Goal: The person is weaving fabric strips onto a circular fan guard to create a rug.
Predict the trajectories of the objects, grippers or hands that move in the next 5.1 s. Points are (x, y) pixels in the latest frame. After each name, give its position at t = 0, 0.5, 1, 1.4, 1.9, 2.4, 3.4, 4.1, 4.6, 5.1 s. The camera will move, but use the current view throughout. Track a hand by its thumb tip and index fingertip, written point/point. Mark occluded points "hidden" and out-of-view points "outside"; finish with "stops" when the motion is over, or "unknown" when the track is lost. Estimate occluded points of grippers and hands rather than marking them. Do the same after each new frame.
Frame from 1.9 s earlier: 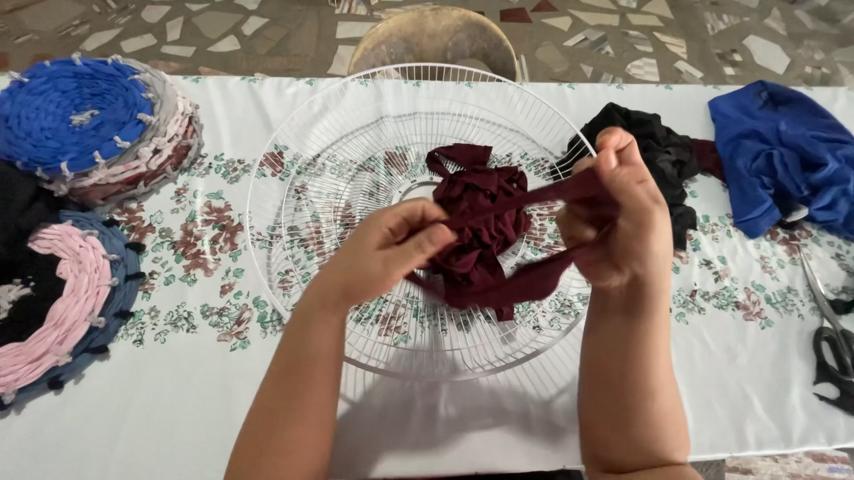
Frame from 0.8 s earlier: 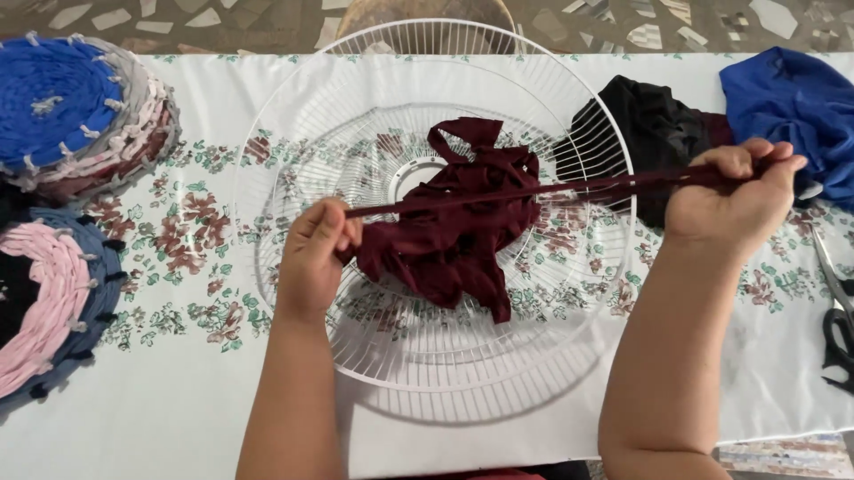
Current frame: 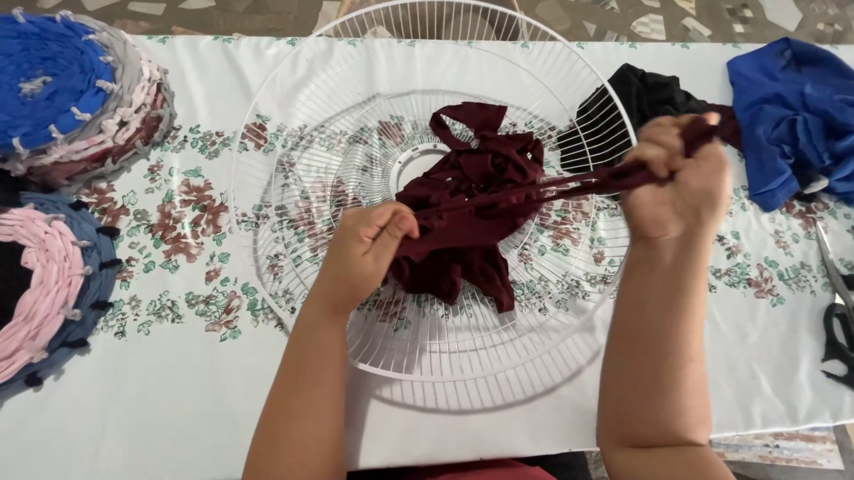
maroon fabric strip: (547, 189) (460, 223) (550, 174) (469, 233) (464, 229) (468, 234) (413, 226) (462, 165) (491, 189) (457, 210)
black-handled scissors: (839, 293) (839, 293) (839, 293) (839, 293) (756, 298) (583, 306) stops
left hand: (413, 215)/(418, 240) (449, 237)/(451, 235) (417, 214)/(424, 227) (453, 252)/(448, 259) (457, 247)/(457, 234) (458, 245)/(469, 232) (336, 186)/(354, 186) (388, 206)/(387, 193) (408, 219)/(430, 200) (402, 218)/(436, 198)
right hand: (701, 129)/(694, 123) (465, 258)/(477, 266) (774, 125)/(750, 109) (582, 255)/(574, 246) (734, 311)/(762, 304) (544, 240)/(559, 171) (458, 231)/(462, 199) (558, 136)/(551, 145) (586, 143)/(578, 173) (583, 132)/(604, 121)

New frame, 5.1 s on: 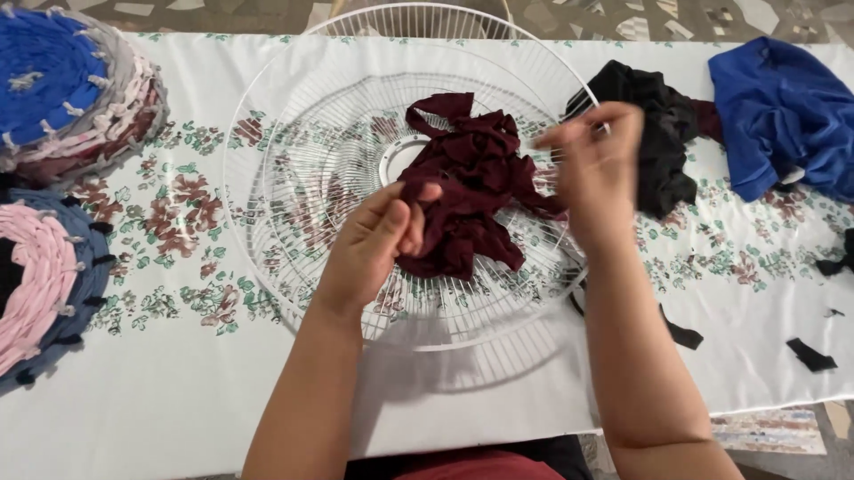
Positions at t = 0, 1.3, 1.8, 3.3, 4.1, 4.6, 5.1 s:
maroon fabric strip: (454, 200) (455, 208) (472, 158) (472, 237) (471, 236) (480, 237) (484, 242)
left hand: (401, 208)/(433, 189) (433, 223)/(438, 225) (361, 182)/(385, 197) (457, 237)/(461, 219) (454, 240)/(451, 231) (466, 246)/(461, 226) (495, 264)/(493, 229)
right hand: (573, 124)/(592, 115) (495, 186)/(490, 202) (603, 89)/(592, 122) (504, 216)/(479, 228) (536, 232)/(538, 213) (539, 275)/(529, 255) (505, 235)/(502, 228)

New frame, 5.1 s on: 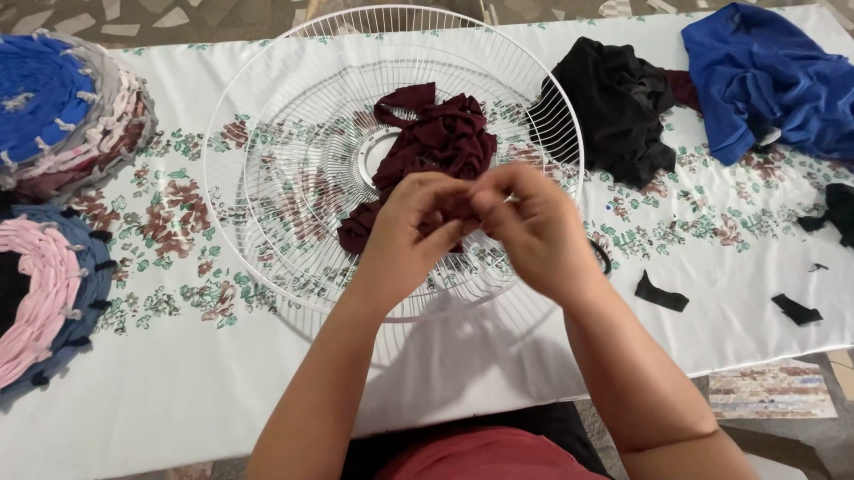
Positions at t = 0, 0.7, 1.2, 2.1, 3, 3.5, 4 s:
maroon fabric strip: (460, 207) (514, 151) (388, 159) (408, 131) (429, 169) (304, 212) (351, 191)
pile of maroon fabric strips: (434, 144) (434, 144) (434, 144) (434, 144) (434, 144) (438, 155) (448, 90)
left hand: (472, 227)/(469, 194) (289, 160)/(292, 162) (261, 111)/(286, 128) (198, 163)/(189, 166) (443, 190)/(454, 164) (192, 162)/(221, 147) (405, 197)/(406, 219)
right hand: (479, 197)/(476, 191) outside (517, 210)/(537, 182) (619, 102)/(617, 95) (455, 181)/(444, 143) (453, 167)/(439, 166) (422, 196)/(390, 167)

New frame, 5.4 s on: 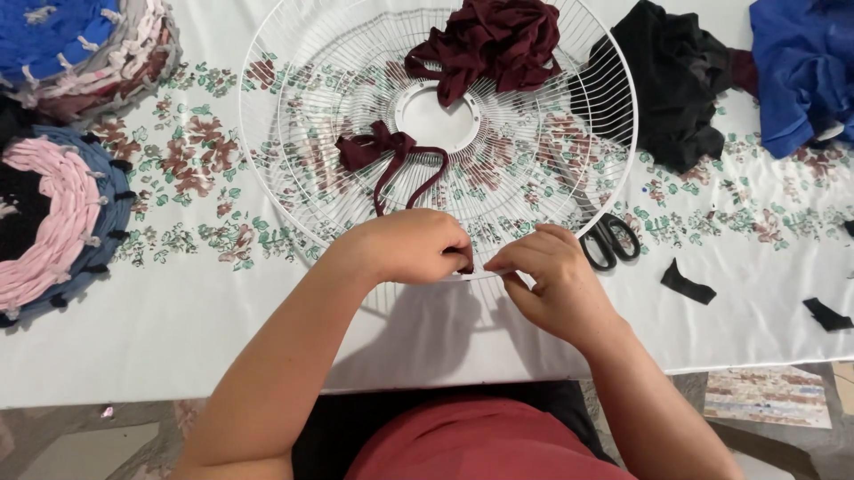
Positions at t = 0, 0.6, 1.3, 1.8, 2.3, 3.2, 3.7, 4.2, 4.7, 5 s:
maroon fabric strip: (394, 171) (397, 173) (405, 179) (417, 202) (417, 213) (408, 203) (414, 212) (451, 215) (433, 230) (512, 204)
left hand: (459, 262)/(449, 273) (479, 289)/(466, 270) (455, 269)/(451, 269) (491, 268)/(500, 270) (493, 283)/(489, 288) (489, 281)/(490, 270) (492, 265)/(490, 279) (480, 228)/(461, 225) (494, 268)/(488, 269) (463, 228)/(472, 209)
right hand: (505, 273)/(497, 272) (481, 305)/(490, 302) (484, 319)/(504, 339) (512, 361)/(499, 356) (517, 279)/(514, 279) (497, 278)/(501, 277) (497, 272)/(511, 250) (513, 324)/(530, 333) (548, 250)/(534, 273) (630, 202)/(643, 182)

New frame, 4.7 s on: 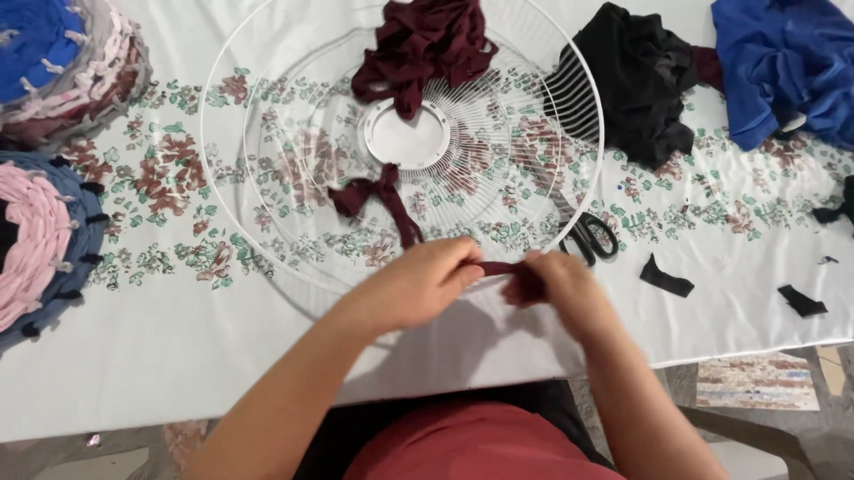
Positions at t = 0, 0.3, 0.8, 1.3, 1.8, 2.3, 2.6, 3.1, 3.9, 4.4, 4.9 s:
maroon fabric strip: (414, 240) (488, 212) (486, 154) (444, 126) (422, 138) (439, 131) (428, 129) (426, 144) (424, 141) (428, 161) (410, 163)
pile of maroon fabric strips: (424, 48) (424, 48) (424, 48) (424, 48) (424, 48) (424, 48) (351, 194) (311, 81) (309, 82) (307, 107) (307, 107)
white wire fan guard: (407, 135) (424, 129) (434, 126) (435, 123) (412, 125) stops
left hand: (473, 276)/(468, 277) (441, 238)/(450, 218) (403, 210)/(407, 221) (379, 193)/(383, 191) (429, 256)/(412, 245) (469, 286)/(460, 248) (360, 206)/(377, 198) (368, 112)/(362, 99) (333, 145)/(327, 132) (450, 224)/(432, 217) (409, 200)/(425, 208)
right hand: (529, 254)/(517, 277) (604, 204)/(615, 184) (596, 235)/(555, 229) (518, 268)/(482, 270) (481, 294)/(452, 281) (472, 243)/(463, 210) (461, 265)/(452, 252) (455, 303)/(442, 290) (462, 319)/(445, 316) (460, 343)/(441, 343) (486, 318)/(475, 312)

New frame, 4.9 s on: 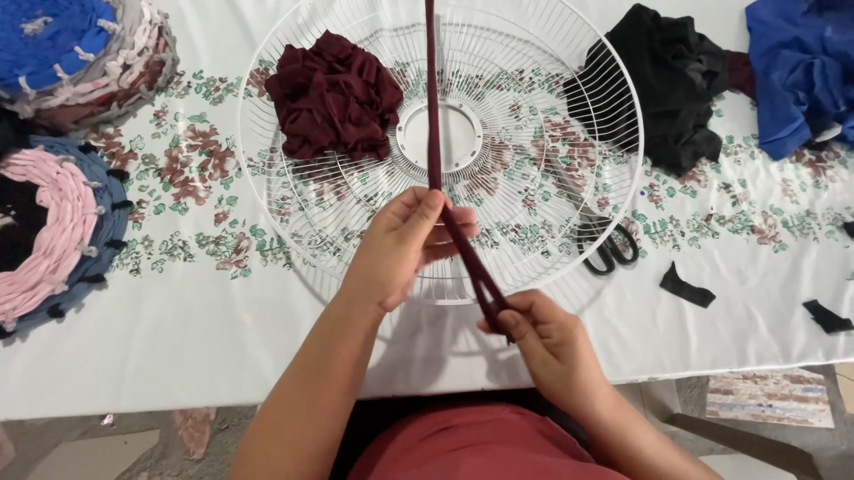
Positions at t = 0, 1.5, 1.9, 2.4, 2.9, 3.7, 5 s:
maroon fabric strip: (435, 160) (453, 177) (451, 172) (451, 165) (455, 173) (447, 164) (448, 157)
left hand: (434, 197)/(449, 206) (464, 351)/(463, 335) (455, 330)/(468, 326) (470, 329)/(482, 325) (460, 327)/(463, 324) (454, 319)/(458, 314) (451, 295)/(442, 290)
right hand: (505, 320)/(493, 313) (494, 300)/(482, 287) (490, 302)/(480, 294) (488, 313)/(480, 304) (505, 295)/(485, 291) (463, 310)/(440, 309) (457, 256)/(455, 241)

